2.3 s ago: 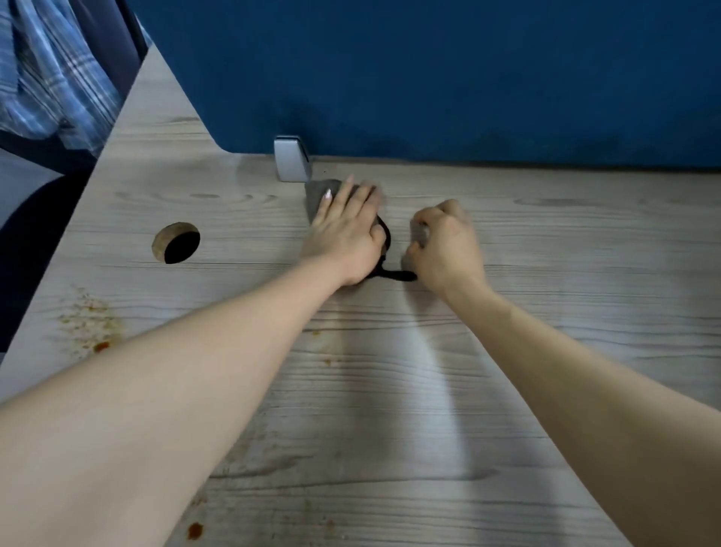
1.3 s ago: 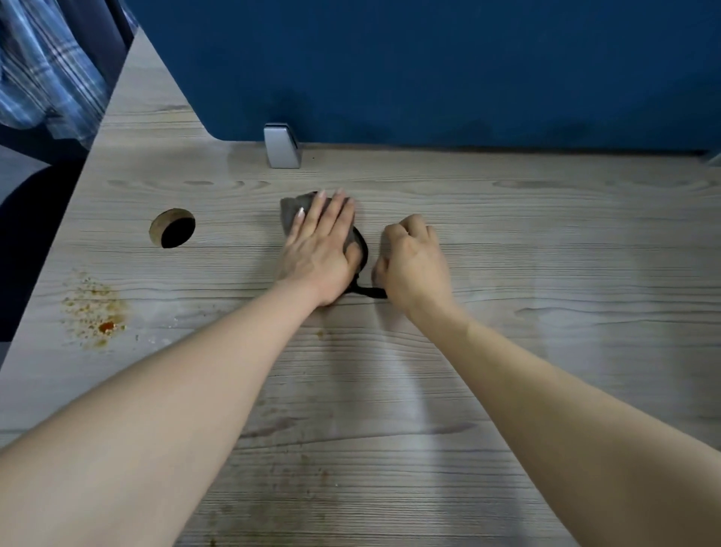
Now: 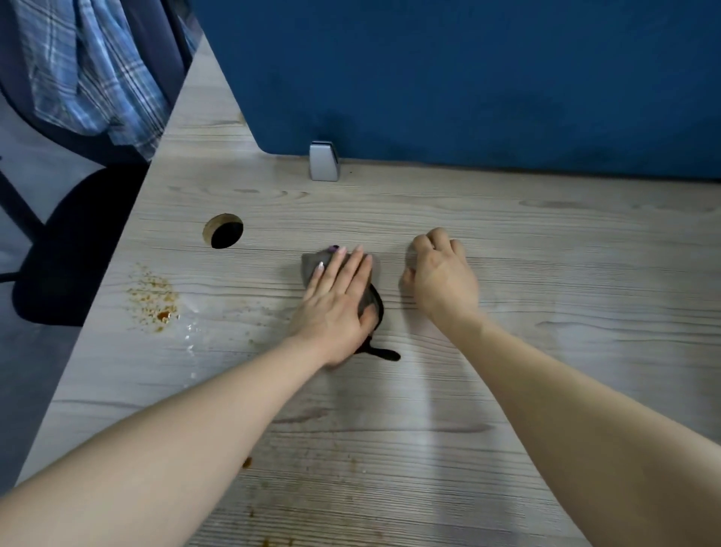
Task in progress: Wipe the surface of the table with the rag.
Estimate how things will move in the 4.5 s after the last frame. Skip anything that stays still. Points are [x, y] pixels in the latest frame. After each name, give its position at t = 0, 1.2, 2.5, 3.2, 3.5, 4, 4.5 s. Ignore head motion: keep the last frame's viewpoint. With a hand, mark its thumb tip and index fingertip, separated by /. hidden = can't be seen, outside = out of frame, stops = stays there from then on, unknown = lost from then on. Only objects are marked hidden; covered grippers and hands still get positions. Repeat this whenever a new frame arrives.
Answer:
gray and purple rag: [340, 295] [321, 263] [388, 310] [413, 320] [326, 327] [293, 314] [264, 304]
left hand: [369, 296]/[365, 244] [277, 255]/[273, 226] [267, 280]/[262, 244] [269, 281]/[265, 244] [268, 282]/[264, 245] [201, 316]/[196, 273] [168, 340]/[153, 299]
right hand: [412, 262]/[417, 245] [307, 236]/[316, 211] [358, 297]/[388, 259] [385, 307]/[408, 268] [295, 322]/[314, 276] [261, 310]/[277, 265] [230, 306]/[241, 260]

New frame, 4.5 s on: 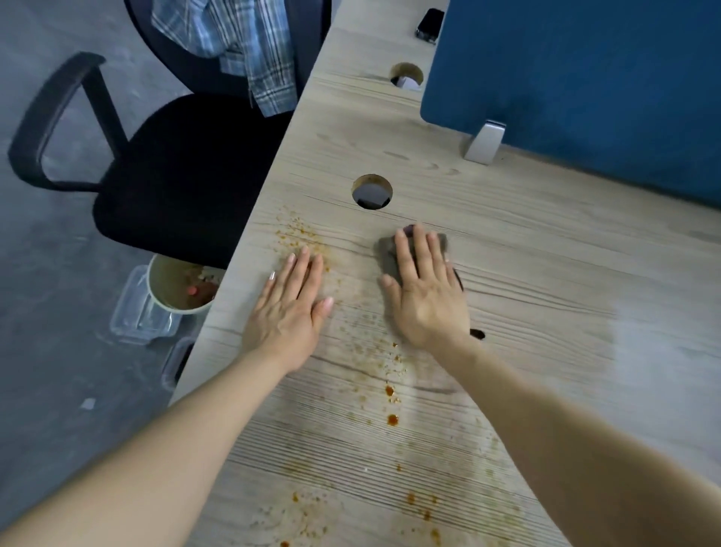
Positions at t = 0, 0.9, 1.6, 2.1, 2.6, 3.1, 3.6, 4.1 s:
gray and purple rag: [424, 274] [403, 279] [435, 252] [362, 267] [319, 176] [320, 163] [310, 169] [302, 158]
left hand: [326, 290]/[312, 246] [327, 291]/[314, 248] [326, 292]/[315, 248] [291, 256]/[295, 239] [242, 226]/[248, 222] stops
right hand: [389, 269]/[405, 226] [370, 279]/[381, 232] [406, 244]/[420, 205] [328, 271]/[335, 226] [286, 173]/[293, 135] [290, 161]/[295, 125] [279, 172]/[278, 134] [273, 159]/[271, 122]

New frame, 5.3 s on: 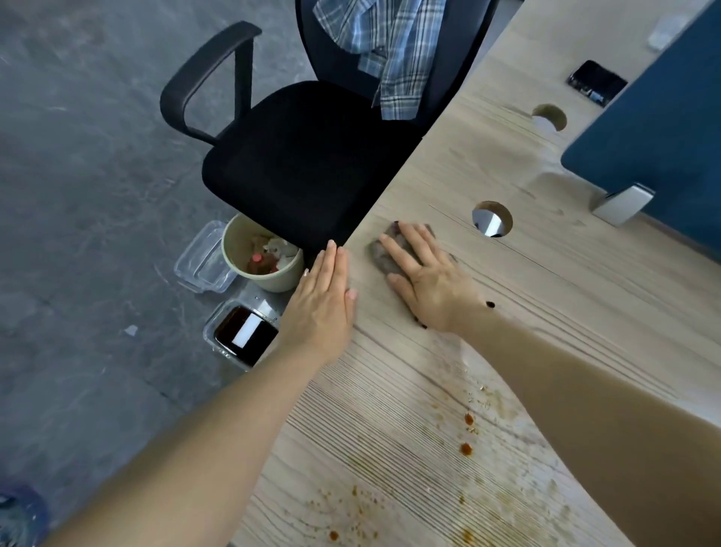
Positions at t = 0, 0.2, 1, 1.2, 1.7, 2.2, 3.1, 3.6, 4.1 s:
gray and purple rag: [417, 268] [437, 255] [438, 295] [482, 281] [506, 305] [515, 334] [555, 341] [538, 406] [622, 445]
left hand: [351, 284]/[337, 243] [350, 285]/[335, 245] [374, 275]/[368, 231] [409, 292]/[404, 248] [408, 292]/[404, 250] [408, 292]/[405, 251] [408, 293]/[406, 251] [478, 382]/[481, 349] [664, 459]/[616, 459]
right hand: [392, 268]/[388, 228] [405, 252]/[412, 211] [410, 292]/[413, 249] [449, 274]/[465, 235] [471, 294]/[495, 256] [480, 317]/[507, 279] [526, 320]/[557, 287] [552, 393]/[532, 351] [654, 426]/[655, 412]

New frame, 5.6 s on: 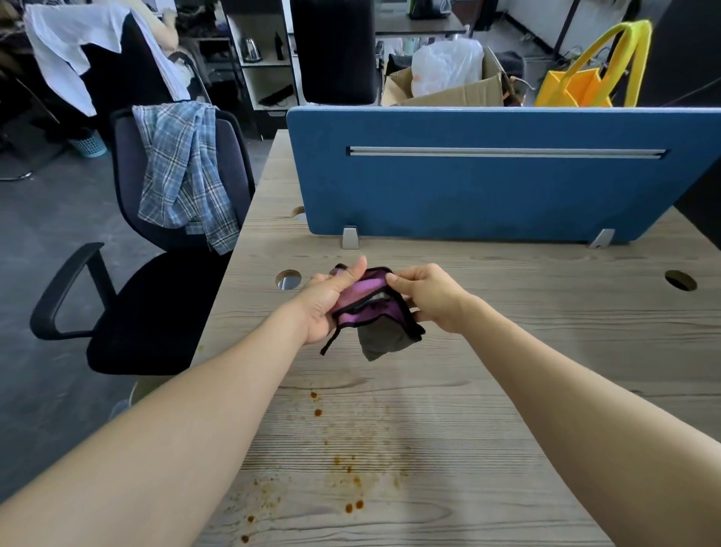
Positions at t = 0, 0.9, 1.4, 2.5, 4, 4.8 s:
gray and purple rag: [375, 310] [395, 314] [425, 278] [370, 287] [389, 349] [378, 348]
left hand: [370, 264]/[361, 278] [342, 333]/[348, 297] [426, 307]/[433, 291] [335, 284]/[321, 271] [317, 342]/[315, 316] [317, 346]/[315, 321]
right hand: [384, 276]/[377, 290] [426, 239]/[414, 251] [439, 191]/[423, 206] [410, 274]/[414, 269] [363, 345]/[362, 321] [352, 338]/[364, 310]

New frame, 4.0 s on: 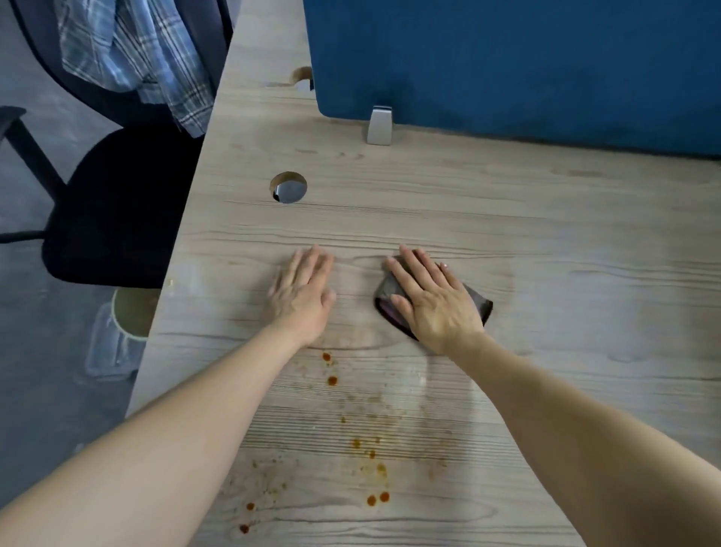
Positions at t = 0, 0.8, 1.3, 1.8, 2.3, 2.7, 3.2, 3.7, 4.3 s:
gray and purple rag: [430, 302] [415, 299] [407, 304] [433, 322] [465, 331] [456, 334] [439, 317] [385, 347] [374, 354]
left hand: [330, 283]/[327, 246] [330, 288]/[327, 252] [330, 289]/[327, 253] [333, 288]/[328, 249] [369, 291]/[364, 252] [369, 290]/[364, 252] [366, 289]/[366, 253] [420, 313]/[392, 281] [415, 334]/[400, 289]
right hand: [395, 295]/[393, 258] [380, 283]/[398, 243] [369, 301]/[382, 260] [398, 313]/[414, 271] [433, 319]/[450, 277] [421, 323]/[445, 284] [405, 299]/[435, 261] [453, 329]/[449, 302] [444, 354]/[452, 321]

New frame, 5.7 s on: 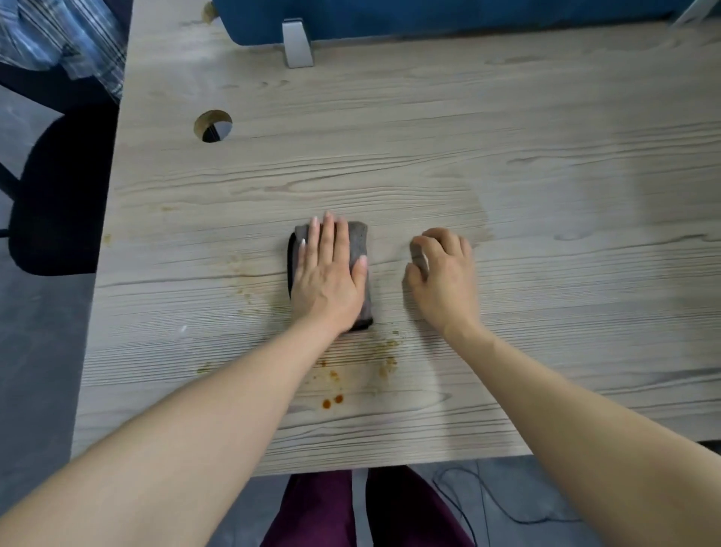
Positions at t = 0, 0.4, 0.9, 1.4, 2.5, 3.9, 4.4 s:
gray and purple rag: [330, 274] [371, 300] [416, 305] [421, 316] [373, 354] [384, 385] [373, 400]
left hand: [359, 251]/[335, 212] [406, 290]/[394, 245] [449, 301]/[449, 254] [453, 314]/[456, 266] [403, 358]/[409, 308] [413, 391]/[412, 338] [404, 411]/[400, 356]
right hand: [415, 264]/[417, 247] [450, 288]/[451, 268] [473, 289]/[471, 269] [479, 297]/[478, 277] [438, 360]/[443, 334] [466, 382]/[471, 364] [467, 384]/[470, 367]

